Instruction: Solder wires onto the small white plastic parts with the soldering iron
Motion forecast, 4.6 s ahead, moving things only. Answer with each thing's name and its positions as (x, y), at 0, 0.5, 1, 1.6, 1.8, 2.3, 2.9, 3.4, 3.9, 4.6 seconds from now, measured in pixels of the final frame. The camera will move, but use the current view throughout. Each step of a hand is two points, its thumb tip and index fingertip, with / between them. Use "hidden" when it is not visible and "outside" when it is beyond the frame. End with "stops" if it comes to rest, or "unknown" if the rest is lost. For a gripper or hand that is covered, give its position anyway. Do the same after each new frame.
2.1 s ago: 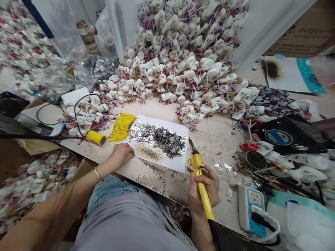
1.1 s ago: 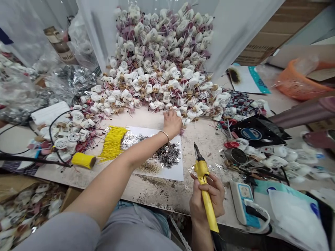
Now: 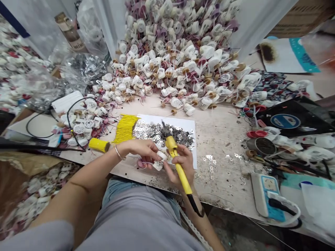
yellow soldering iron: (179, 166) (167, 166) (172, 167) (174, 173) (171, 178) (170, 172) (175, 189) (186, 203) (189, 214) (185, 189)
left hand: (163, 161)/(157, 161) (146, 158)/(148, 156) (147, 166)/(144, 170) (143, 171)/(143, 172) (145, 172)/(144, 173) (152, 167)/(153, 164) (149, 165)/(150, 168) (150, 164)/(150, 164) (151, 162)/(152, 164) (154, 164)/(152, 160)
right hand: (167, 161)/(172, 164) (162, 162)/(160, 164) (161, 162)/(165, 166) (166, 167)/(167, 171) (157, 173)/(161, 176) (155, 169)/(162, 169) (166, 178)/(170, 172) (177, 195)/(182, 183) (181, 204)/(178, 192) (174, 180)/(176, 177)

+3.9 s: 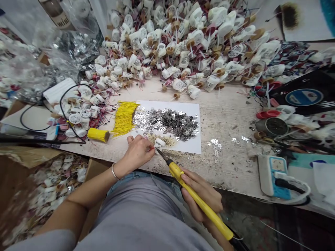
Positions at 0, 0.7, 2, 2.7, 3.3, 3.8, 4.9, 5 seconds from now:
yellow soldering iron: (195, 197) (190, 173) (176, 175) (160, 164) (179, 145) (187, 156) (203, 191) (202, 191)
white plastic part with pink stem: (160, 144) (160, 145) (148, 155) (147, 154) (154, 158) stops
left hand: (154, 149)/(155, 151) (157, 150)/(154, 147) (143, 141)/(143, 144) (143, 141)/(143, 144) (149, 142)/(149, 144) (134, 127)/(135, 129) (163, 139)/(164, 143) (163, 139)/(164, 143)
right hand: (186, 187)/(183, 176) (178, 165)/(180, 162) (169, 169)/(164, 159) (156, 160)/(155, 160) (177, 144)/(173, 140) (178, 150)/(178, 149) (194, 182)/(203, 173) (192, 182)/(196, 173)

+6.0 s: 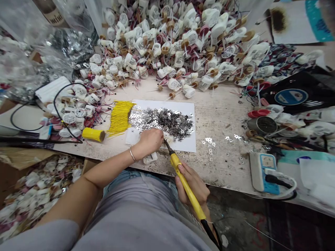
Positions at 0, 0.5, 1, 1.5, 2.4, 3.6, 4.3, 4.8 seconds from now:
yellow soldering iron: (186, 184) (187, 186) (192, 188) (176, 154) (163, 157) (184, 203) (172, 175) (164, 159)
white plastic part with pink stem: (150, 158) (150, 158) (150, 158) (150, 158) (152, 148) (150, 149) (150, 149) (140, 158)
left hand: (160, 136)/(159, 140) (159, 137)/(159, 141) (160, 137)/(160, 140) (162, 142)/(163, 145) (146, 151)/(149, 151) (143, 156)/(145, 159) (144, 156)/(144, 160) (137, 167)/(140, 153)
right hand: (179, 176)/(181, 166) (180, 177)/(183, 166) (183, 177)/(190, 169) (167, 148)/(170, 152) (150, 151)/(155, 152) (175, 193)/(170, 184) (164, 167)/(162, 165) (156, 155)/(156, 157)

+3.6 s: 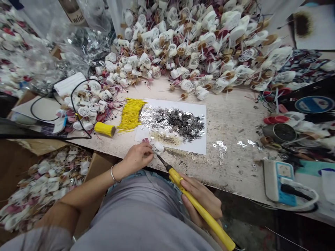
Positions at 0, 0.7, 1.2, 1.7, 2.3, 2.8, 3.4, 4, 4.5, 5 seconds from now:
yellow soldering iron: (195, 202) (183, 173) (174, 158) (171, 149) (194, 161) (197, 160) (207, 171) (197, 161) (187, 159) (176, 152)
white plastic part with pink stem: (158, 147) (158, 148) (148, 155) hidden hidden hidden hidden hidden hidden hidden
white plastic part with brown stem: (187, 86) (187, 86) (187, 86) (187, 86) (187, 86) (183, 90) (164, 80) (165, 142) (169, 145) (162, 143)
left hand: (152, 154)/(153, 156) (152, 154)/(153, 157) (147, 163)/(149, 150) (73, 171)/(66, 173) (187, 88)/(185, 81) (183, 96)/(179, 88) (167, 69)/(172, 73) (163, 134)/(166, 130) (165, 141)/(169, 137) (148, 144)/(149, 140)
right hand: (184, 192)/(181, 182) (174, 166)/(173, 163) (165, 153)/(166, 155) (166, 146)/(164, 145) (184, 150)/(186, 154) (186, 149)/(189, 154) (196, 156)/(198, 165) (182, 150)/(190, 160) (172, 149)/(181, 156) (170, 146)/(171, 150)

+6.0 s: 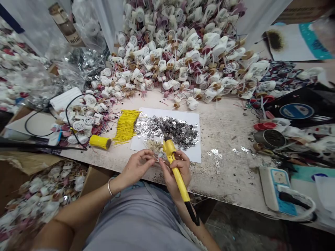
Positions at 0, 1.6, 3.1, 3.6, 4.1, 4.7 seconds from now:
yellow soldering iron: (176, 172) hidden (186, 185) (181, 183) (166, 170) (178, 158)
white plastic part with brown stem: (162, 155) (164, 156) (155, 161) (154, 161) (154, 162) (157, 165)
left hand: (156, 160)/(157, 158) (158, 159)/(158, 160) (150, 144)/(150, 146) (150, 144)/(150, 147) (151, 146)/(151, 148) (138, 136)/(138, 137)

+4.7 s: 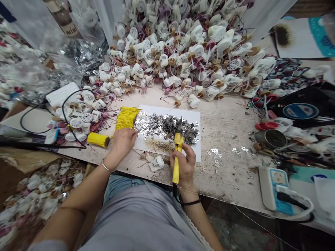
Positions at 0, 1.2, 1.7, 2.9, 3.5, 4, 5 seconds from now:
yellow soldering iron: (177, 158) (196, 190) (196, 196) (190, 201) (193, 193) (184, 174) (174, 167)
white plastic part with brown stem: (157, 164) (157, 164) (157, 164) (157, 164) (157, 164) (157, 164) (160, 157)
short yellow wire: hidden hidden (158, 144) (161, 146) (164, 148) (167, 150) hidden
left hand: (137, 134)/(138, 135) (128, 128)/(129, 130) (150, 143)/(152, 145) (159, 148)/(158, 152) (157, 148)/(157, 151) (168, 148)/(169, 149) (157, 159)/(159, 160)
right hand: (173, 154)/(170, 151) (185, 177)/(192, 171) (186, 186)/(196, 178) (180, 189)/(182, 181) (181, 181)/(187, 175) (168, 162)/(173, 167) (163, 159)/(166, 163)

